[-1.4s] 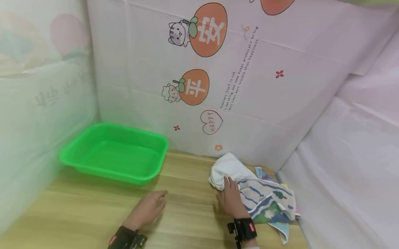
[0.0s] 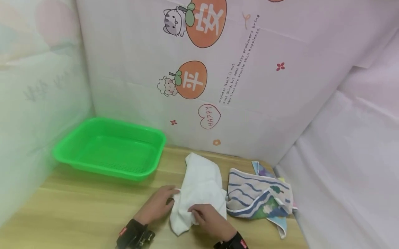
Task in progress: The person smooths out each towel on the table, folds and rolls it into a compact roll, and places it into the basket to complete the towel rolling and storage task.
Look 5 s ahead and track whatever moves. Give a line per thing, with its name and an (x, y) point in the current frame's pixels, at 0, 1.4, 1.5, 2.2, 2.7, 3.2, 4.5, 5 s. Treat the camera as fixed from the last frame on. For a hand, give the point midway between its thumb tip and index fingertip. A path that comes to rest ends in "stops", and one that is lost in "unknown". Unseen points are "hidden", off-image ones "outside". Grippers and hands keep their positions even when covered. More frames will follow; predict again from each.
white towel: (199, 192) (208, 191) (209, 190) (218, 205) (212, 203) (211, 199) (225, 179) (240, 166)
left hand: (180, 196) (197, 201) (192, 192) (179, 186) (170, 179) (186, 170) (170, 130) (167, 160)

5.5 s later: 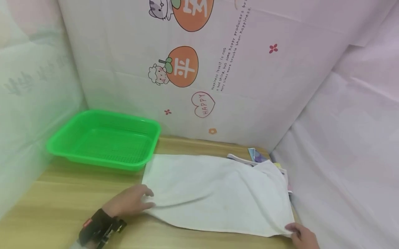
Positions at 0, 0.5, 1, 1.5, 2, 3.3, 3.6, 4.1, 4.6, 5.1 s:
white towel: (218, 194) (211, 195) (202, 195) (204, 196) (210, 196) (213, 192) (211, 193) (211, 192) (216, 188) (220, 179)
left hand: (158, 200) (176, 158) (173, 164) (175, 161) (174, 149) (176, 149) (178, 147) (178, 145) (175, 140) (173, 131)
right hand: (295, 231) (263, 189) (254, 172) (259, 170) (272, 158) (281, 159) (259, 162) (262, 162) (281, 163) (291, 150)

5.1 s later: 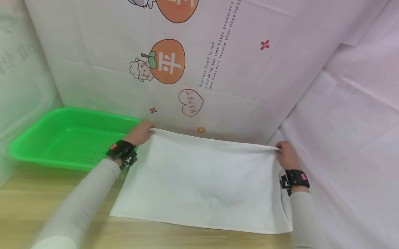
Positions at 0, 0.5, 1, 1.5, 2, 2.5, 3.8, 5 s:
white towel: (209, 181) (207, 189) (208, 197) (205, 198) (205, 201) (204, 199) (208, 186) (193, 187)
left hand: (158, 131) (153, 147) (141, 183) (132, 201) (134, 200) (151, 179) (155, 166) (199, 176)
right hand: (280, 149) (287, 170) (296, 205) (288, 228) (283, 230) (277, 188) (285, 165) (243, 160)

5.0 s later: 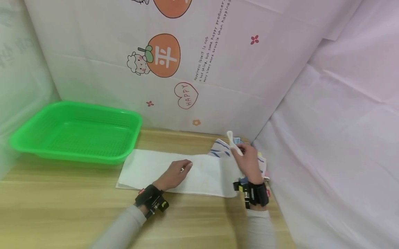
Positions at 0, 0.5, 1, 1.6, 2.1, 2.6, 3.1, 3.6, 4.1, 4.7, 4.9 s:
white towel: (190, 174) (176, 170) (173, 170) (171, 168) (167, 171) (166, 172) (164, 180) (165, 179) (168, 181) (166, 170) (166, 168)
left hand: (196, 164) (190, 171) (183, 177) (171, 160) (142, 156) (133, 160) (140, 169) (152, 169) (159, 162) (166, 151) (168, 171)
right hand: (236, 148) (186, 166) (179, 173) (186, 166) (190, 173) (193, 176) (191, 179) (196, 170) (203, 188) (187, 199) (182, 200)

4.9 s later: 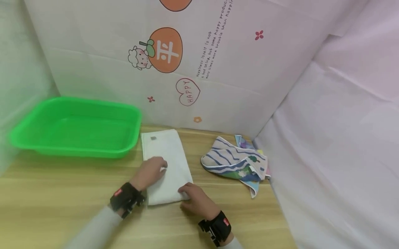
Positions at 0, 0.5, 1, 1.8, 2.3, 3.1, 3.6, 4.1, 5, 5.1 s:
white towel: (168, 166) (166, 165) (165, 163) (166, 164) (165, 160) (167, 161) (168, 162) (166, 161) (166, 170) (166, 174)
left hand: (169, 169) (167, 198) (166, 181) (161, 188) (160, 181) (165, 173) (165, 173) (166, 167) (167, 164) (166, 168)
right hand: (184, 198) (182, 198) (178, 183) (175, 181) (176, 180) (177, 178) (175, 171) stops

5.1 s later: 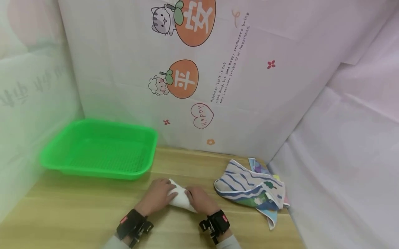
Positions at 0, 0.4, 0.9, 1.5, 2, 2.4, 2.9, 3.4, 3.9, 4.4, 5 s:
white towel: (180, 196) (177, 195) (178, 192) (179, 186) (179, 182) (181, 184) (163, 153) (136, 132) (143, 147) (142, 150) (140, 152)
left hand: (180, 189) (180, 185) (181, 190) (180, 186) (178, 185) (180, 189) (166, 160) (138, 142) (144, 151) (149, 140) (184, 173)
right hand: (189, 194) (188, 196) (188, 190) (189, 187) (190, 185) (186, 183) (172, 148) (153, 148) (152, 156) (155, 155) (216, 179)

